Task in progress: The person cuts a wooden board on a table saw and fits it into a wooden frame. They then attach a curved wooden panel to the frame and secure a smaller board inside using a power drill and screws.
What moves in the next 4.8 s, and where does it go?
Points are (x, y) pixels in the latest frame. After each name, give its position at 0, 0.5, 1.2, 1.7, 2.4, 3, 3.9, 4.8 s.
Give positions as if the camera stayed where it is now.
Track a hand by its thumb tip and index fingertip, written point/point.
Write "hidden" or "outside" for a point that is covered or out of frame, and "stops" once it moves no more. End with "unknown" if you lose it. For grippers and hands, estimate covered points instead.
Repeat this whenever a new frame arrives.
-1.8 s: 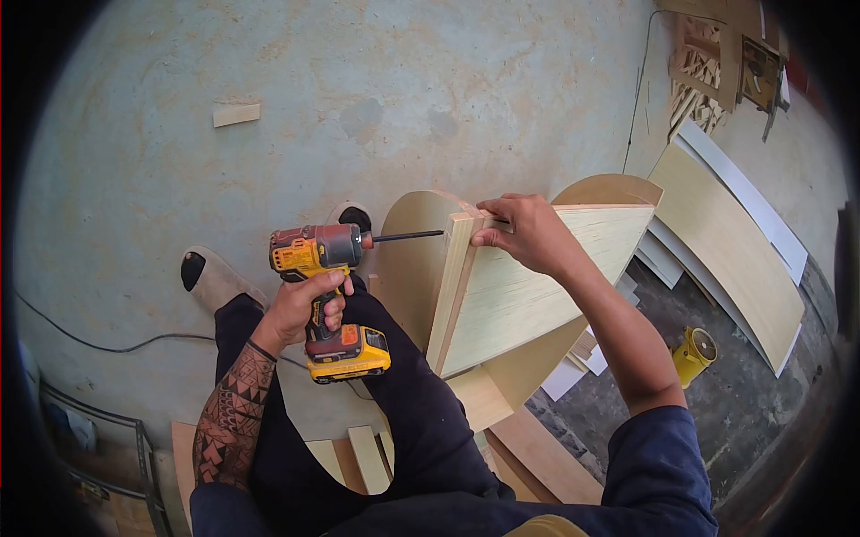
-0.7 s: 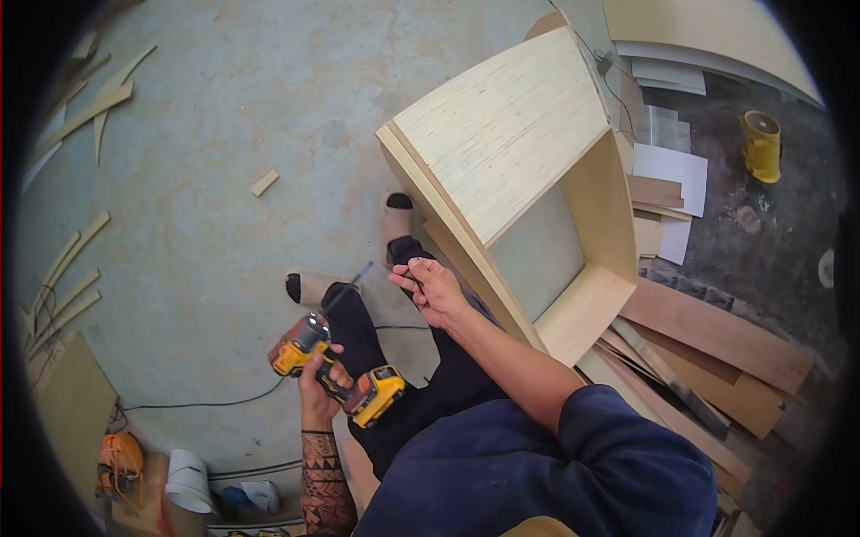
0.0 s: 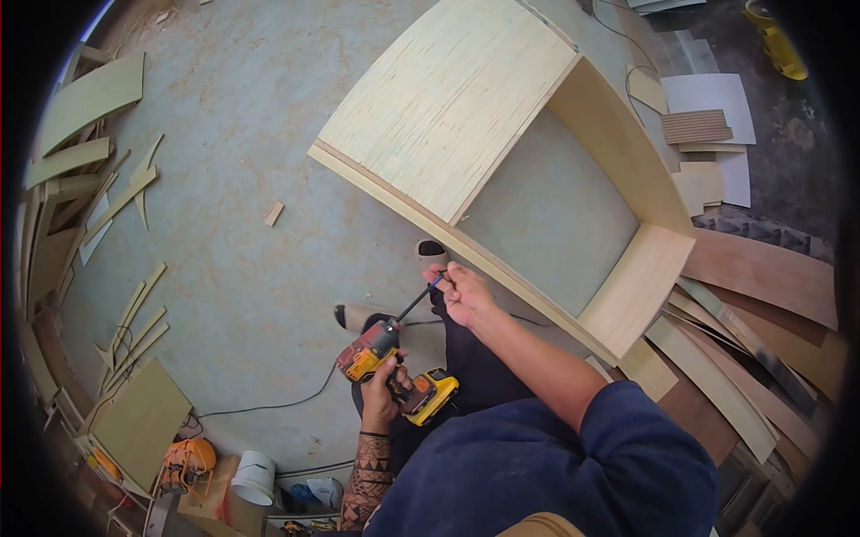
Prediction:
small black screw: (447, 275) (434, 286) (418, 280) (406, 284) (404, 285) (407, 298) stops
right hand: (450, 263)/(445, 267) (440, 279)/(437, 282) (417, 273)/(417, 278) (403, 279)/(406, 282) (402, 283)/(401, 287) (441, 285)/(456, 286) stops

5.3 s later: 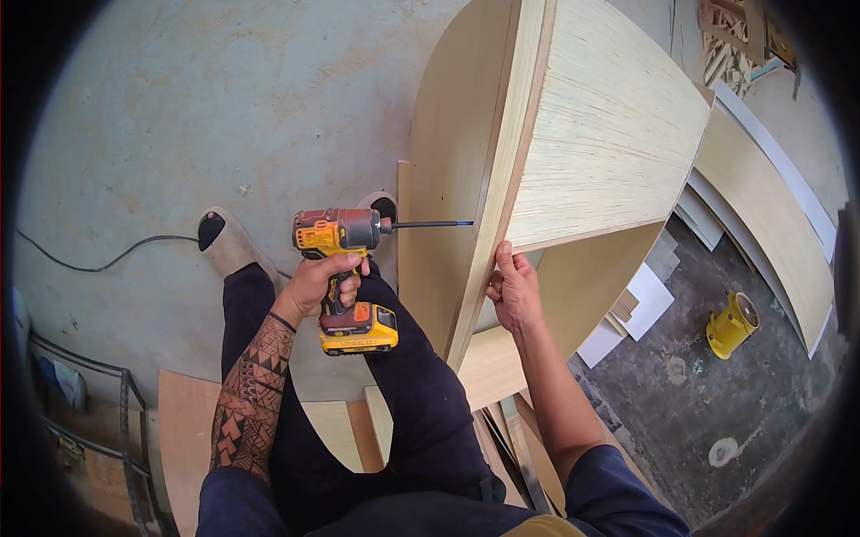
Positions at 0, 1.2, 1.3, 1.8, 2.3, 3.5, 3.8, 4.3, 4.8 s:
yellow cordless impact driver: (341, 264) (350, 263) (351, 264) (356, 264) (352, 266) outside outside (495, 515) (569, 412)
small black screw: hidden hidden hidden hidden hidden (407, 470) (466, 451) (607, 387) (654, 334)
left hand: (355, 258)/(363, 268) (368, 256)/(371, 267) (369, 258)/(372, 268) (371, 254)/(378, 267) (364, 255)/(374, 271) outside outside (496, 523)/(498, 493) (535, 444)/(579, 406)
right hand: (506, 239)/(498, 256) (502, 239)/(489, 251) (502, 239)/(489, 251) (500, 236)/(488, 251) (499, 240)/(489, 261) (410, 473)/(396, 460) (468, 456)/(458, 444) (544, 421)/(532, 407) (574, 428)/(565, 404)

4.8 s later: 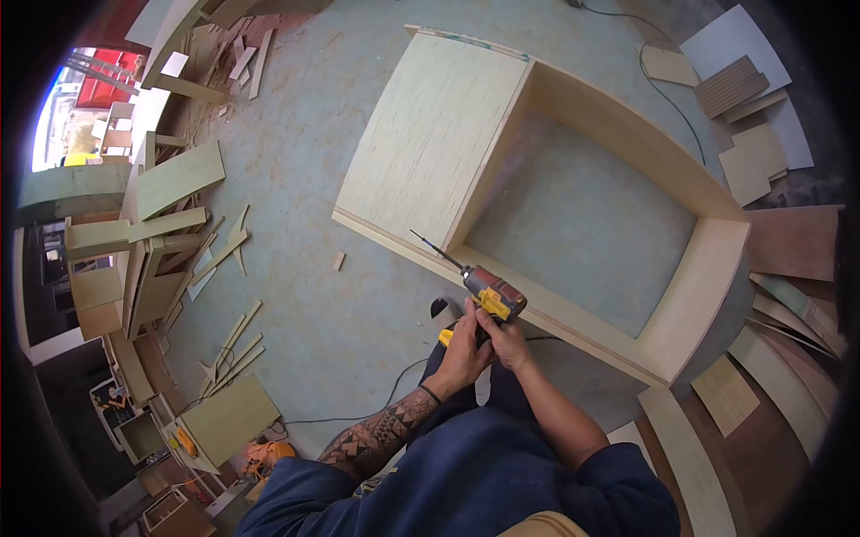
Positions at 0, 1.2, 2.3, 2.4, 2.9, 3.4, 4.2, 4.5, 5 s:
yellow cordless impact driver: (486, 303) (515, 299) (516, 295) (516, 294) (515, 290) (511, 288) stops
small black screw: (415, 234) (454, 252) (457, 241) (456, 241) (455, 242) (456, 243) (456, 243) hidden hidden
left hand: (493, 342)/(469, 296) (459, 255)/(460, 263) (463, 246)/(464, 252) (462, 247)/(464, 253) (420, 279)/(422, 283) (402, 246)/(402, 260) (400, 239)/(409, 251) stops
right hand: (481, 312)/(479, 301) (513, 294)/(504, 298) (513, 289)/(505, 292) (513, 288)/(505, 291) (511, 285)/(506, 290) (505, 284)/(501, 288) stops

